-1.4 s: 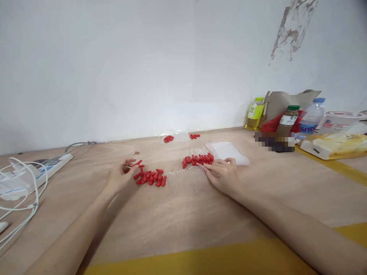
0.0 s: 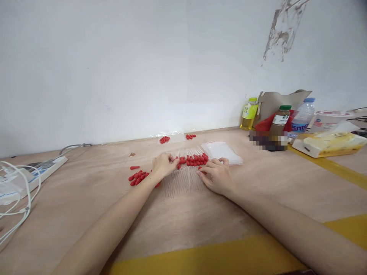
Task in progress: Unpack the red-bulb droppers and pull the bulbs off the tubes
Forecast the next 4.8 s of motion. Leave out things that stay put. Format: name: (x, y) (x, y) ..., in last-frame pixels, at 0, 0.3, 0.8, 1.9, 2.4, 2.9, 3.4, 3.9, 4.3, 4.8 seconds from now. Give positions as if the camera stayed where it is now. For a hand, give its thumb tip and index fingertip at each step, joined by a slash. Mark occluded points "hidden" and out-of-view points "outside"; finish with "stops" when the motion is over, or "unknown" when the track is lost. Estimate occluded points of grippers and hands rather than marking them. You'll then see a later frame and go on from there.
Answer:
red rubber bulb: (179, 166) (165, 176) (172, 187) (141, 168) (135, 164) (135, 171) hidden hidden hidden hidden
clear dropper tube: (179, 155) (180, 170) (185, 187) (197, 163) (189, 179) (183, 180) hidden hidden hidden hidden
red rubber bulb: hidden hidden hidden (178, 166) (178, 166) (178, 166) (178, 166) (177, 167) (173, 187) (174, 195)
clear dropper tube: hidden hidden hidden hidden hidden hidden hidden (180, 156) (188, 185) (185, 193)
left hand: (178, 160)/(173, 163) (163, 178)/(161, 179) (171, 191)/(171, 187) (142, 171)/(147, 170) (134, 166)/(131, 166) (138, 167)/(136, 171) (176, 165)/(173, 164) (181, 157)/(177, 163) (169, 189)/(167, 188) (171, 195)/(172, 196)
right hand: (200, 171)/(200, 173) (195, 175)/(195, 159) (189, 188)/(186, 185) (201, 168)/(199, 171) (192, 178)/(192, 175) (182, 197)/(178, 179) (190, 194)/(186, 185) (200, 173)/(197, 170) (192, 188)/(186, 179) (189, 192)/(187, 194)

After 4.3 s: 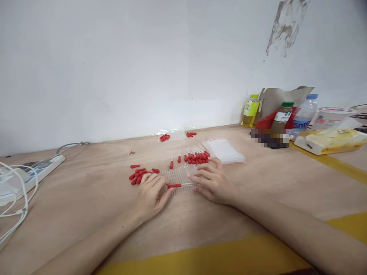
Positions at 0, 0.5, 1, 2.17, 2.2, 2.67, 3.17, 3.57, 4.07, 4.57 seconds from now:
red rubber bulb: (175, 186) (177, 194) (176, 193) (132, 172) (132, 172) hidden hidden hidden hidden hidden
clear dropper tube: (190, 184) (188, 192) (187, 191) (191, 178) (190, 178) hidden hidden hidden hidden hidden
red rubber bulb: (171, 165) (171, 165) (171, 165) (171, 165) (171, 165) (175, 164) (172, 174) (168, 186) (174, 191) (162, 191)
clear dropper tube: hidden hidden hidden hidden hidden hidden hidden (184, 174) (187, 187) (197, 181)
left hand: (171, 188)/(169, 187) (173, 194)/(175, 196) (170, 192)/(172, 193) (133, 166)/(135, 168) (132, 166)/(134, 169) (174, 167)/(166, 169) unknown
right hand: (195, 187)/(189, 177) (192, 191)/(190, 193) (192, 189)/(192, 192) (189, 183)/(192, 174) (190, 182)/(193, 174) (208, 164)/(207, 166) (211, 160)/(209, 162) (198, 182)/(193, 166) (192, 187)/(189, 187) (203, 179)/(202, 182)

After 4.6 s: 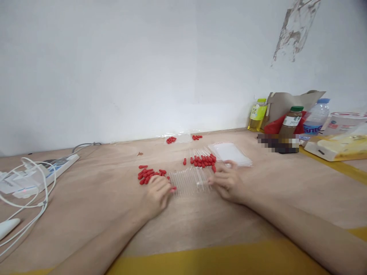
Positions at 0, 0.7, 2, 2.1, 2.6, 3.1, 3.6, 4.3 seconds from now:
red rubber bulb: (173, 189) (142, 165) hidden hidden hidden hidden hidden hidden
red rubber bulb: (185, 161) (185, 161) (185, 161) (185, 160) (178, 165) (187, 189) (192, 194) (141, 161)
clear dropper tube: hidden hidden hidden (186, 153) (189, 158) (198, 188) (200, 191) (207, 173)
left hand: (173, 189)/(174, 191) (142, 168)/(139, 164) (184, 164)/(178, 164) (190, 164)/(181, 164) (178, 167)/(175, 169) (185, 190)/(185, 189) (187, 193)/(187, 195) (142, 164)/(138, 159)
right hand: (210, 180)/(208, 184) (209, 175)/(207, 175) (218, 162)/(222, 172) (220, 161)/(223, 171) (217, 167)/(215, 155) (202, 189)/(198, 186) (208, 188)/(205, 191) (209, 172)/(207, 174)

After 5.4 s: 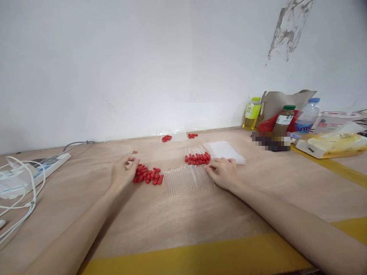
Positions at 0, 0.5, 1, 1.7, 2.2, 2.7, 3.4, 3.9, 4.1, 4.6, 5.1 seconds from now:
red rubber bulb: (186, 159) hidden hidden (176, 189) (179, 196) (133, 159) (138, 165) (133, 166) (134, 166) hidden hidden
clear dropper tube: hidden hidden (185, 150) (188, 187) (188, 194) (204, 167) (197, 177) (193, 177) (193, 177) (193, 177) hidden
right hand: (207, 166)/(208, 172) (212, 162)/(211, 166) (212, 163)/(212, 168) (191, 187)/(185, 180) (198, 191)/(194, 194) (209, 168)/(206, 169) (202, 180)/(204, 173) (206, 169)/(207, 173) (207, 167)/(209, 174) (209, 162)/(210, 172) (211, 159)/(213, 169)

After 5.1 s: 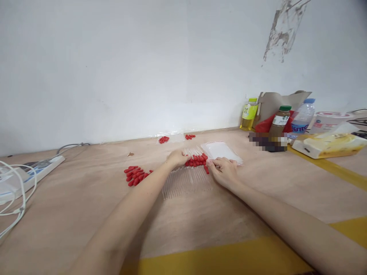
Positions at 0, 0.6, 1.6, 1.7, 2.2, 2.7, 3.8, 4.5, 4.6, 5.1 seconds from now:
red rubber bulb: (188, 163) (171, 187) (134, 171) (125, 165) (123, 164) (130, 169) hidden hidden hidden hidden
clear dropper tube: hidden (188, 185) (203, 166) (201, 164) (201, 174) (194, 181) hidden hidden hidden hidden
red rubber bulb: hidden (182, 164) (182, 164) (182, 164) (182, 164) (182, 164) (183, 164) (155, 182) (156, 182) (168, 191)
clear dropper tube: hidden hidden hidden hidden hidden hidden (184, 155) (173, 171) (175, 174) (182, 189)
left hand: (191, 157)/(185, 162) (166, 189)/(165, 187) (140, 177)/(143, 177) (126, 169)/(128, 167) (123, 166)/(120, 162) (131, 169)/(129, 168) (187, 158)/(179, 162) (155, 183)/(152, 187) (157, 185)/(154, 188) (169, 194)/(170, 190)
right hand: (208, 161)/(210, 171) (192, 188)/(188, 171) (207, 169)/(204, 172) (207, 166)/(204, 167) (205, 173)/(201, 172) (196, 185)/(200, 177) (216, 161)/(217, 163) (217, 161)/(215, 160) (215, 159)/(213, 160) (188, 189)/(185, 186)

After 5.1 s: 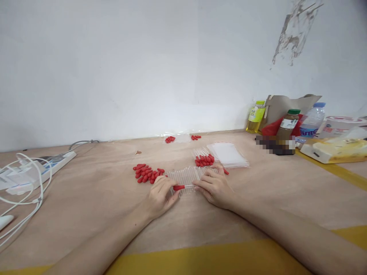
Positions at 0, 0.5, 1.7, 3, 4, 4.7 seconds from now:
red rubber bulb: (179, 187) (181, 192) (141, 161) hidden hidden hidden
clear dropper tube: (191, 186) (192, 191) (203, 179) hidden hidden hidden
red rubber bulb: hidden (198, 163) (198, 163) (198, 163) (181, 182) (186, 193)
clear dropper tube: hidden hidden hidden hidden (196, 178) (196, 191)
left hand: (179, 191)/(179, 186) (183, 193)/(180, 192) (139, 164)/(136, 160) (200, 159)/(193, 160) (176, 184)/(177, 183) (186, 192)/(185, 191)
right hand: (197, 186)/(194, 184) (199, 189)/(198, 192) (206, 181)/(209, 176) (226, 155)/(220, 164) (202, 184)/(198, 170) (200, 189)/(198, 191)

